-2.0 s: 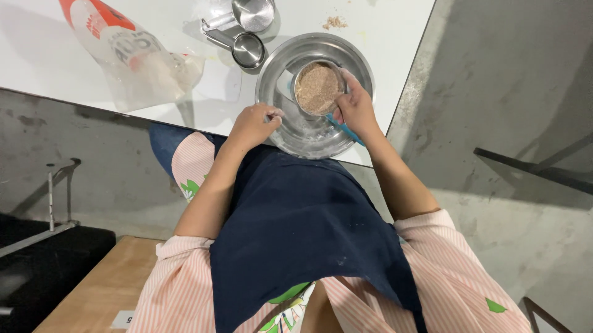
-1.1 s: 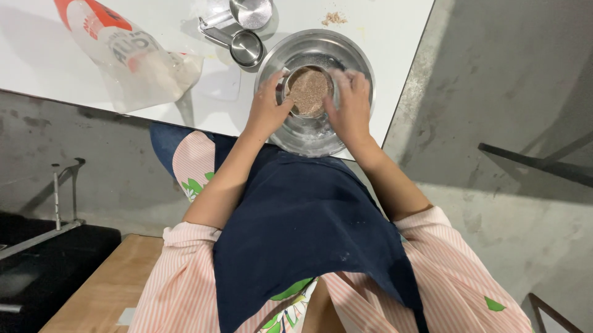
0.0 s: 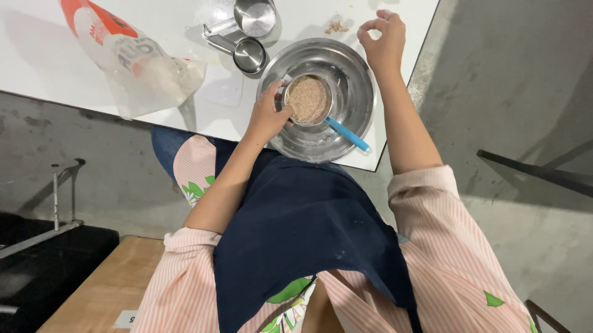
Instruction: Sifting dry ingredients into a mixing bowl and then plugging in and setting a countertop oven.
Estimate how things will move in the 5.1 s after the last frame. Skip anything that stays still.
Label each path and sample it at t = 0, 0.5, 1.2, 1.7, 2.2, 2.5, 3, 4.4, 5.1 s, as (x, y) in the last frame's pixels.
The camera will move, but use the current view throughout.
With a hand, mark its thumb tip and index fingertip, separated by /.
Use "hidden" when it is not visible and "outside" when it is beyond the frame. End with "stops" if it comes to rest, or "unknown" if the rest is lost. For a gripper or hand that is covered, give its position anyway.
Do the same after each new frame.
small round metal sieve: (308, 99) (307, 102) (306, 95) (322, 86) (327, 85) (319, 92) (319, 97) (312, 109) (310, 112)
blue-handled spatula: (332, 123) (332, 123) (332, 123) (332, 123) (332, 123) (332, 123) (332, 123) (268, 125) (271, 93)
left hand: (290, 107)/(283, 80) (289, 109)/(285, 82) (288, 107)/(281, 80) (306, 112)/(296, 90) (296, 112)/(288, 84) (289, 110)/(285, 85) (273, 108)/(268, 82) (279, 125)/(272, 117) (242, 108)/(247, 119)
right hand: (360, 31)/(364, 29) (373, 41)/(373, 38) (344, 96)/(344, 81) (339, 105)/(349, 67) (341, 101)/(353, 72) (336, 104)/(341, 77) (338, 105)/(340, 79) (332, 115)/(332, 91) (331, 110)/(328, 94)

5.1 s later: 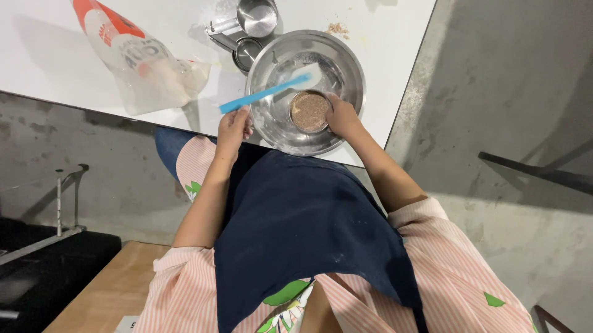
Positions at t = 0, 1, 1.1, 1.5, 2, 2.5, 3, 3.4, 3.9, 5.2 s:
left hand: (243, 107)/(248, 118) (309, 111)/(309, 103) (311, 112)/(312, 105) (303, 104)/(299, 104) (294, 102)/(296, 102) (316, 49)/(317, 54) (321, 25)/(322, 17) (292, 50)/(298, 45) (288, 53)/(291, 41) (312, 119)/(310, 118)
right hand: (331, 109)/(327, 94) (323, 102)/(318, 84) (322, 103)/(316, 85) (324, 104)/(319, 86) (322, 104)/(316, 86) (321, 109)/(317, 93) (323, 116)/(319, 97) (328, 109)/(327, 94) (327, 112)/(323, 98) (332, 106)/(325, 92)

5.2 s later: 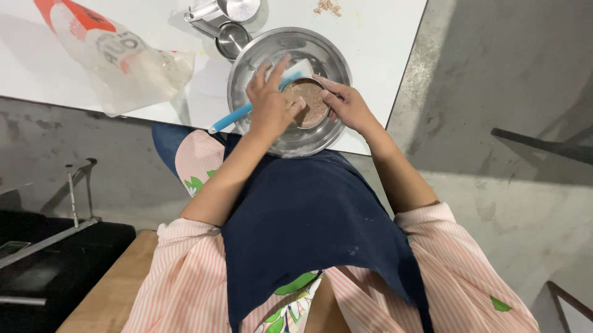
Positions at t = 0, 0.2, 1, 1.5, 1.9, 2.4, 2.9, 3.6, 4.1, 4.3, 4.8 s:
small round metal sieve: (307, 104) (307, 102) (299, 109) (294, 109) (296, 108) (292, 106) (295, 111) stops
left hand: (302, 108)/(299, 107) (305, 60)/(300, 60) (262, 67)/(268, 58) (266, 101)/(274, 92) (272, 102)/(281, 89) (251, 95)/(264, 79) (247, 97)/(261, 82) (244, 98)/(257, 82) stops
right hand: (322, 93)/(315, 78) (324, 93)/(317, 79) (319, 99)/(312, 88) (311, 97)/(302, 89) (314, 96)/(307, 87) (309, 94)/(301, 84) (309, 96)/(299, 88) stops

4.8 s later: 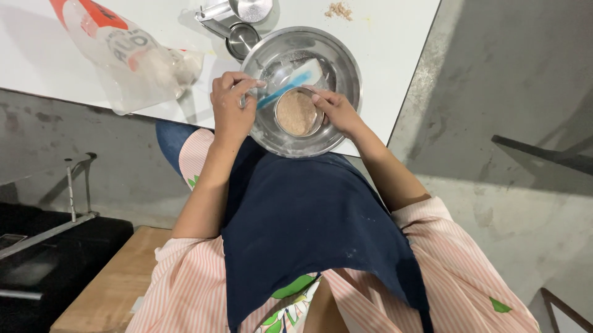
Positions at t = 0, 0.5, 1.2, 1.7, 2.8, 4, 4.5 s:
small round metal sieve: (299, 112) (300, 109) (302, 108) (302, 102) (301, 101) (312, 93) (307, 94)
blue-handled spatula: (270, 99) (270, 99) (272, 98) (264, 76) (253, 50) (235, 38) (231, 41)
left hand: (249, 99)/(262, 85) (247, 98)/(261, 84) (256, 115)/(265, 95) (251, 85)/(260, 72) (234, 72)/(235, 58) (238, 56)/(233, 34) (240, 84)/(237, 68)
right hand: (313, 96)/(304, 88) (312, 92)/(303, 86) (314, 92)/(305, 84) (317, 87)/(307, 77) (316, 85)/(310, 94) (326, 78)/(318, 76) (321, 81)/(314, 71)

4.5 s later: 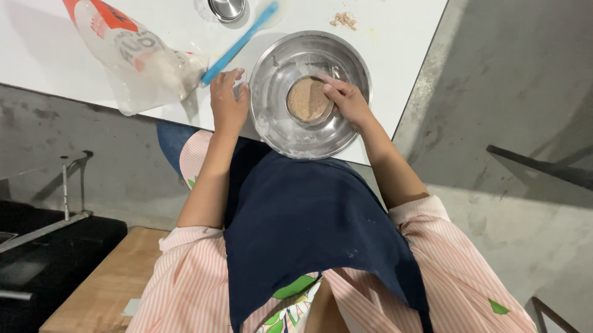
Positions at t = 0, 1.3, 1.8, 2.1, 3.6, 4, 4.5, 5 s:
small round metal sieve: (310, 99) (309, 101) (298, 104) (297, 106) (262, 114) hidden hidden hidden
large steel mixing bowl: (309, 94) (294, 80) (292, 80) (290, 72) (290, 72) (290, 72) hidden hidden
left hand: (245, 87)/(243, 71) (238, 72)/(229, 56) (246, 81)/(237, 60) (239, 95)/(231, 75) outside outside outside outside
right hand: (324, 87)/(318, 77) (326, 88)/(319, 76) (317, 95)/(310, 79) (316, 103)/(310, 85) (176, 94)/(167, 62) outside outside outside

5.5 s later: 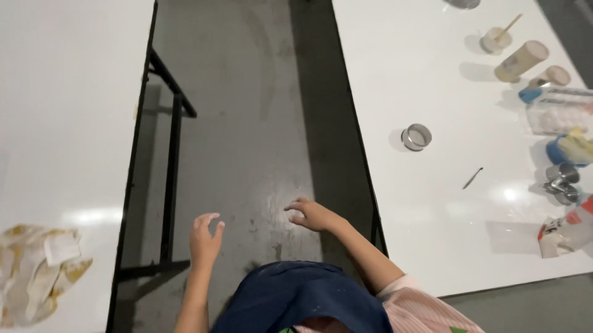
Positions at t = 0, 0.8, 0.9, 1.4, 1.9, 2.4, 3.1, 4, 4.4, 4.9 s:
left hand: (224, 219)/(218, 211) (213, 91)/(209, 85) (209, 77)/(204, 71) outside outside outside outside outside outside outside
right hand: (292, 214)/(288, 205) (259, 58)/(259, 59) (247, 41)/(253, 48) outside outside outside outside outside outside outside

